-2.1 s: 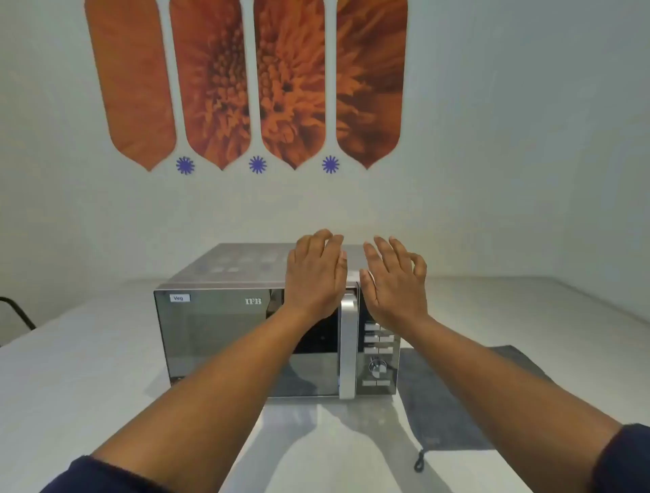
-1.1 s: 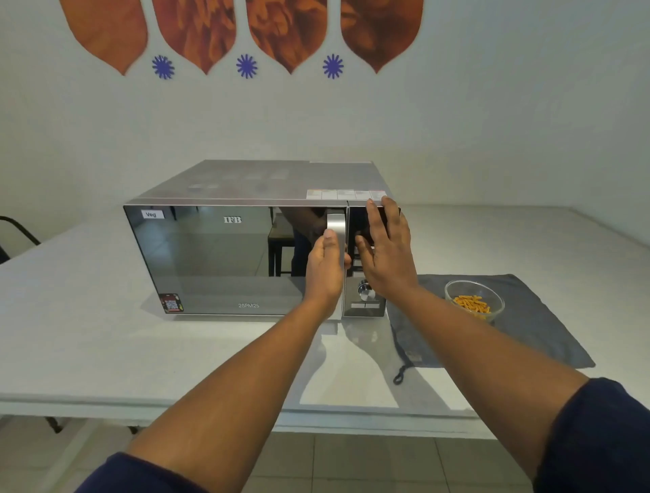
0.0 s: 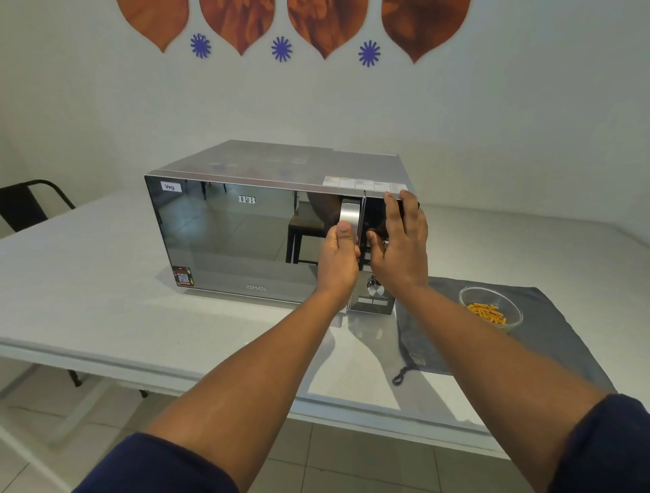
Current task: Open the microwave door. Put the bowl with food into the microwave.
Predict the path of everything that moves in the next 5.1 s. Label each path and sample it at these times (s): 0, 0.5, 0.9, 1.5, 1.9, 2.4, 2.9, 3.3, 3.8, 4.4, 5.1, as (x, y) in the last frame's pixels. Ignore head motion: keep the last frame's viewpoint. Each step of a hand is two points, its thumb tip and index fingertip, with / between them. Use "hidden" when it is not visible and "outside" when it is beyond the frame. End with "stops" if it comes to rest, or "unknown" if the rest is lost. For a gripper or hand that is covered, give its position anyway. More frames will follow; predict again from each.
mirrored microwave door: (254, 245) (247, 252) (244, 258) (230, 281) (196, 301) (145, 324) (83, 314) (70, 306) (66, 305) (82, 296) (82, 296)
left hand: (344, 221)/(358, 233) (336, 231)/(352, 244) (334, 223)/(331, 204) (263, 212)/(258, 209) (194, 226)/(193, 240) (137, 232)/(146, 224) (100, 222)/(111, 213) (89, 222)/(105, 209) (113, 219)/(122, 195) (375, 232)/(381, 218) (460, 287)/(464, 290)
right hand: (373, 234)/(389, 195) (373, 234)/(389, 195) (374, 230)/(389, 197) (358, 206)/(365, 190) (366, 214)/(366, 191) (363, 215)/(367, 192) (359, 213)/(366, 190) (358, 214)/(364, 190) (362, 216)/(363, 188) (431, 252)/(433, 229) (525, 310)/(524, 305)

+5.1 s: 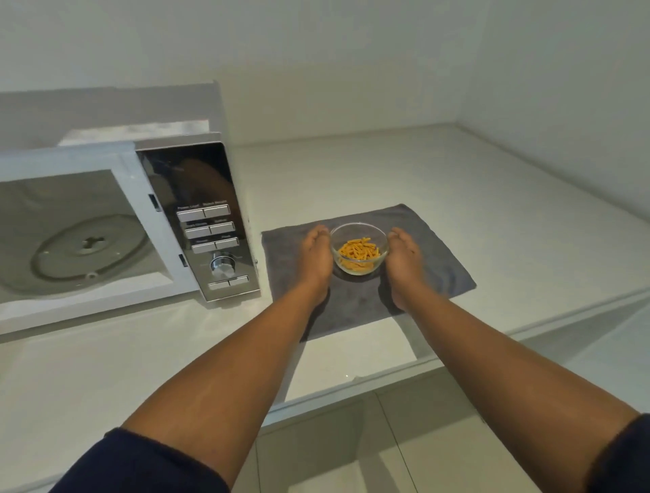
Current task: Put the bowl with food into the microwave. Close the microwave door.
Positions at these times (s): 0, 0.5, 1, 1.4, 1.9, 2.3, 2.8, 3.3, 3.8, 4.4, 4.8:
glass bowl with orange snacks: (359, 249) (355, 257) (300, 307) (191, 339) (62, 304) (52, 244) (64, 234) stops
left hand: (326, 232)/(333, 232) (327, 240)/(329, 236) (267, 286)/(276, 276) (156, 321)/(169, 304) (20, 285)/(44, 272) (14, 225)/(45, 226) (31, 214)/(52, 218) (5, 223)/(29, 224) outside outside outside
right hand: (392, 235)/(391, 229) (380, 248)/(383, 241) (335, 292)/(340, 279) (233, 319)/(237, 301) (108, 282)/(130, 262) (100, 225)/(91, 222) (103, 211)/(86, 213) (112, 216)/(116, 205) (49, 231)/(45, 218) (111, 178)/(110, 138) (133, 176)/(132, 149)

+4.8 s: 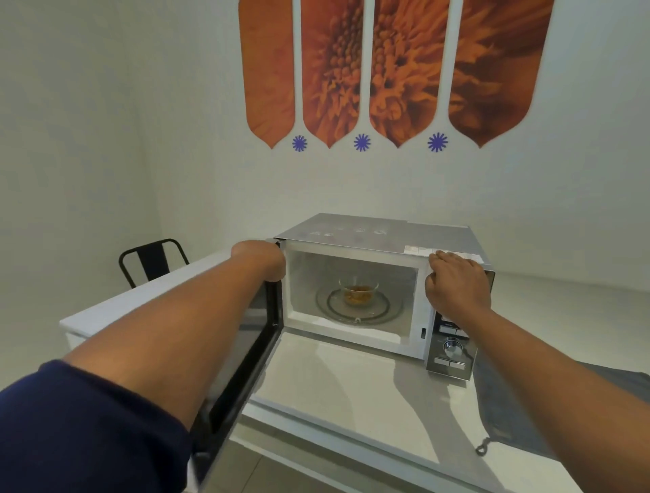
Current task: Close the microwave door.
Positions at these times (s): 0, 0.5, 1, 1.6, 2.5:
mirrored microwave door: (239, 356) (295, 345) (329, 324) (340, 308) (337, 304)
left hand: (266, 265)/(267, 268) (301, 263)/(300, 273) (378, 255)/(380, 244) (418, 261)/(417, 248) (419, 262)/(419, 253)

